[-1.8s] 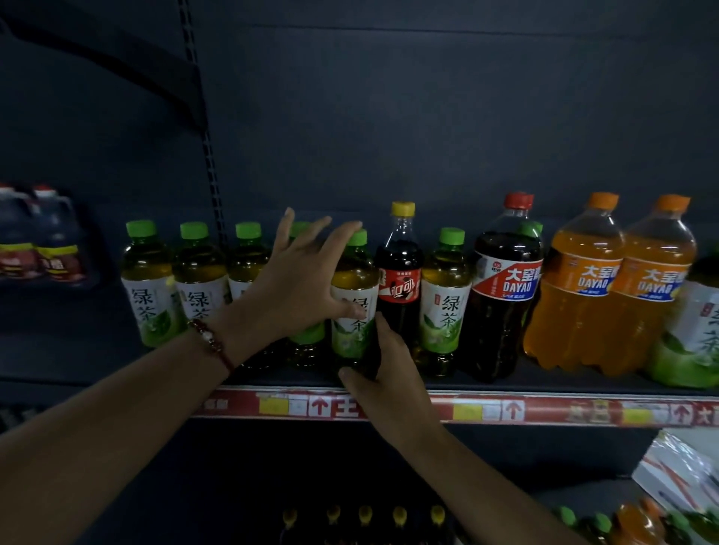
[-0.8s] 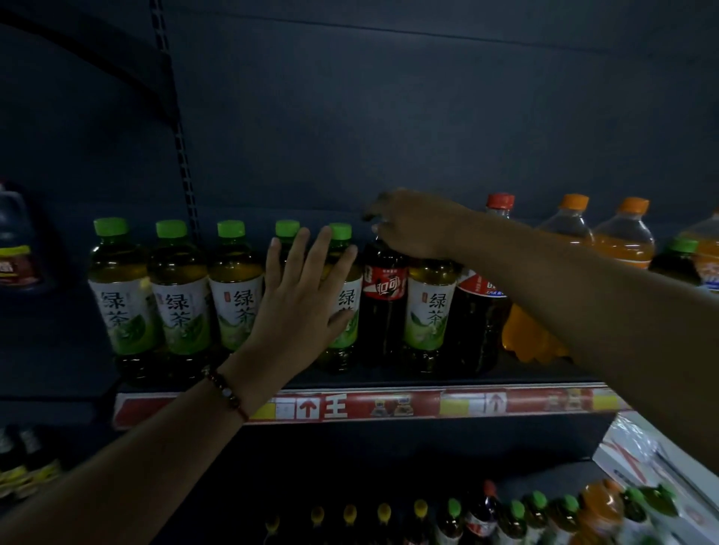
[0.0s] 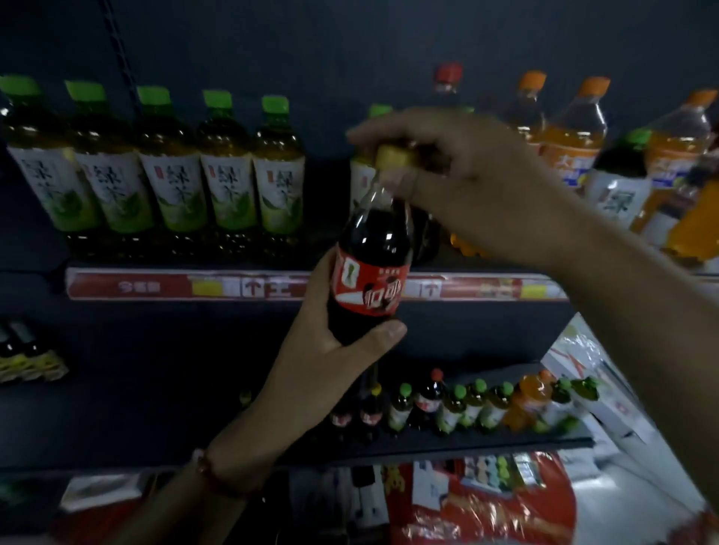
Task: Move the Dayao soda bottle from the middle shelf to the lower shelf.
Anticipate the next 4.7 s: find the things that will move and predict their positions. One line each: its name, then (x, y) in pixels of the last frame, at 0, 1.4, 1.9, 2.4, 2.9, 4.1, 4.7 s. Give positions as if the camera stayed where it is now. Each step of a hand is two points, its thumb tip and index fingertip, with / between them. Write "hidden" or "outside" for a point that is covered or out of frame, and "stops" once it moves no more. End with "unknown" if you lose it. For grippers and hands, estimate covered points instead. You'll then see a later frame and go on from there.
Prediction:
yellow-capped cola bottle: (372, 270) outside outside (448, 479) (451, 489) (399, 410) (399, 410)
small green tea bottle: (400, 409) (400, 409) (400, 409) (400, 409) (407, 427) (380, 479) outside
left hand: (403, 328)/(358, 242) outside outside/(564, 523) (411, 431)/(416, 388) (420, 442)/(416, 413) (383, 467)/(357, 441) (486, 499)/(505, 510)
right hand: (382, 175)/(349, 132) outside outside (434, 521)/(438, 489) (436, 522)/(441, 495) (398, 503)/(395, 487) outside

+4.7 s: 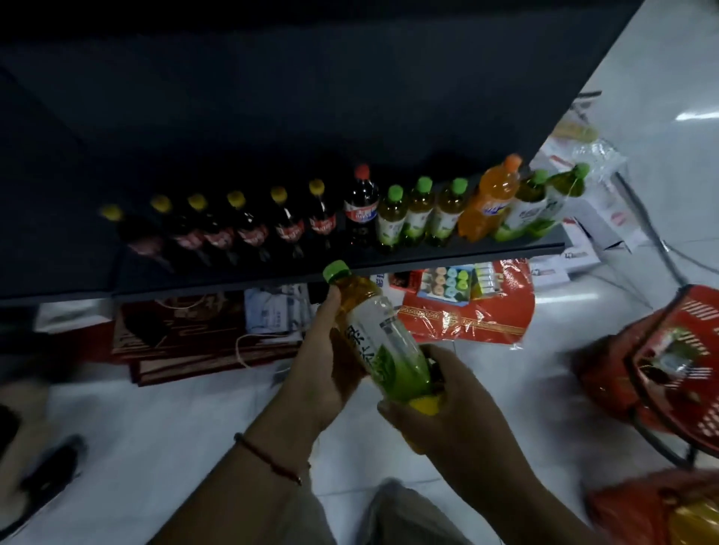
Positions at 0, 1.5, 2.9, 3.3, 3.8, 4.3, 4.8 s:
small green tea bottle: (382, 343) hidden outside outside outside hidden hidden

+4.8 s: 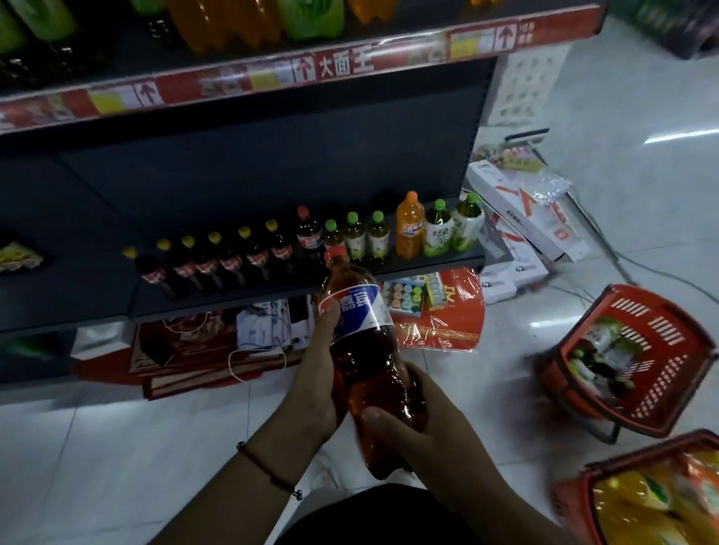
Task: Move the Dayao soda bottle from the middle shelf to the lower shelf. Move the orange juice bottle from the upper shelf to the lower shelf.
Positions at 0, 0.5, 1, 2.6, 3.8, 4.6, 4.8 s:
red-capped dark Dayao soda bottle: (368, 360) (407, 359) (437, 353) (362, 306) (335, 236) stops
small green tea bottle: (334, 239) (334, 239) (334, 239) (328, 268) (323, 312) (320, 309) (277, 287)
left hand: (340, 306)/(368, 315) (412, 336)/(401, 305) (460, 343)/(412, 282) (337, 282)/(320, 260) (315, 294)/(311, 291) (329, 286)/(305, 212) (264, 273)/(230, 206)
right hand: (363, 405)/(388, 351) (395, 404)/(398, 370) (421, 378)/(418, 362) (356, 330)/(363, 308) (327, 322)/(325, 322) (296, 368)/(288, 351) (266, 326)/(277, 284)

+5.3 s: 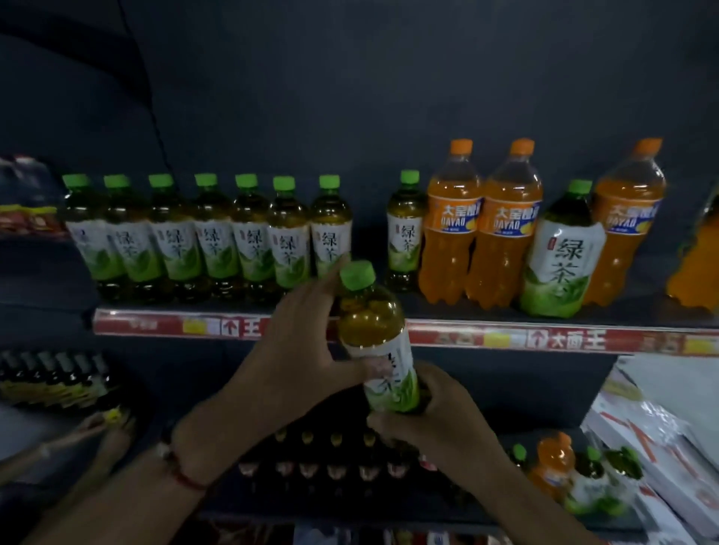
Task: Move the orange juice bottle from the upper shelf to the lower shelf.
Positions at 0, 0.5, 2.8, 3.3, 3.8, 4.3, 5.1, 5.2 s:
small green tea bottle: (379, 348) (367, 250) hidden hidden hidden hidden hidden hidden
orange Dayao bottle: (451, 227) (451, 227) outside outside outside outside outside outside
left hand: (397, 370)/(366, 262) (376, 250)/(371, 169) outside outside outside outside (606, 494)/(590, 440) (612, 501)/(599, 450)
right hand: (369, 422)/(379, 379) (346, 290)/(364, 258) outside outside outside outside outside outside

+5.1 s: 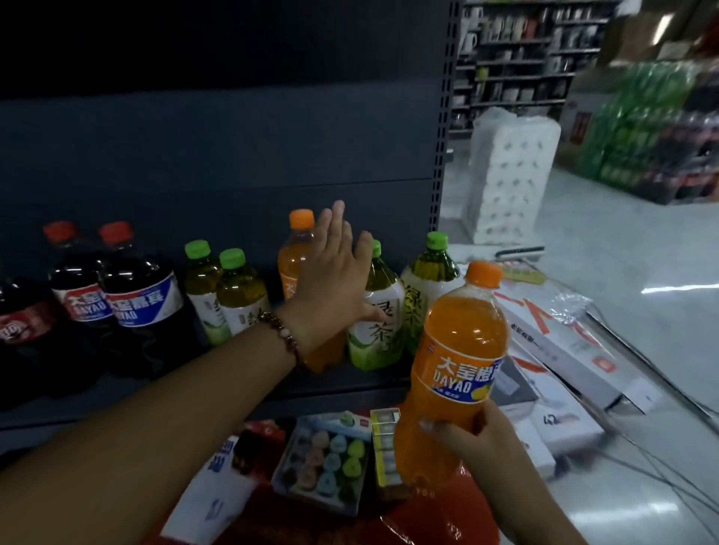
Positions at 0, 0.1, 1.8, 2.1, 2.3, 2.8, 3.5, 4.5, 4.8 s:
orange Dayao bottle: (452, 380) (459, 384) (359, 275) stops
large green tea bottle: (376, 312) (376, 312) outside hidden hidden hidden hidden outside outside
left hand: (393, 313)/(364, 227) (397, 319)/(372, 234) (233, 466)/(309, 462) unknown
right hand: (414, 425)/(438, 384) (422, 433)/(444, 388) outside/(314, 506) unknown

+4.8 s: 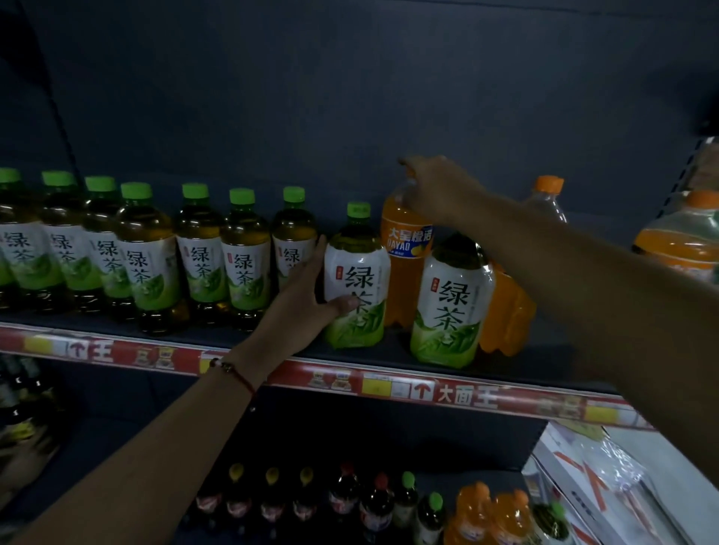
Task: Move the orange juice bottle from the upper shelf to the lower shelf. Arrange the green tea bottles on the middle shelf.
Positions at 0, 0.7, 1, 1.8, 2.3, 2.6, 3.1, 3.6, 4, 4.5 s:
large green tea bottle: (356, 281) (366, 281) (385, 289) stops
orange Dayao bottle: (404, 253) (417, 218) stops
large green tea bottle: (452, 301) (456, 286) (460, 299) stops
small green tea bottle: (404, 502) (404, 502) (404, 502) (404, 502) outside outside outside outside (194, 503) (314, 274)
left hand: (361, 300)/(325, 233) (367, 335)/(336, 277) (396, 385)/(379, 329) (373, 527)/(384, 486) outside/(412, 517) outside outside outside (184, 538)/(169, 398) (318, 284)/(306, 216)
right hand: (393, 195)/(401, 153) (420, 372)/(409, 311) (440, 490)/(425, 424) (401, 501)/(403, 477) outside/(416, 518) outside outside outside outside/(199, 520) (293, 331)/(340, 282)

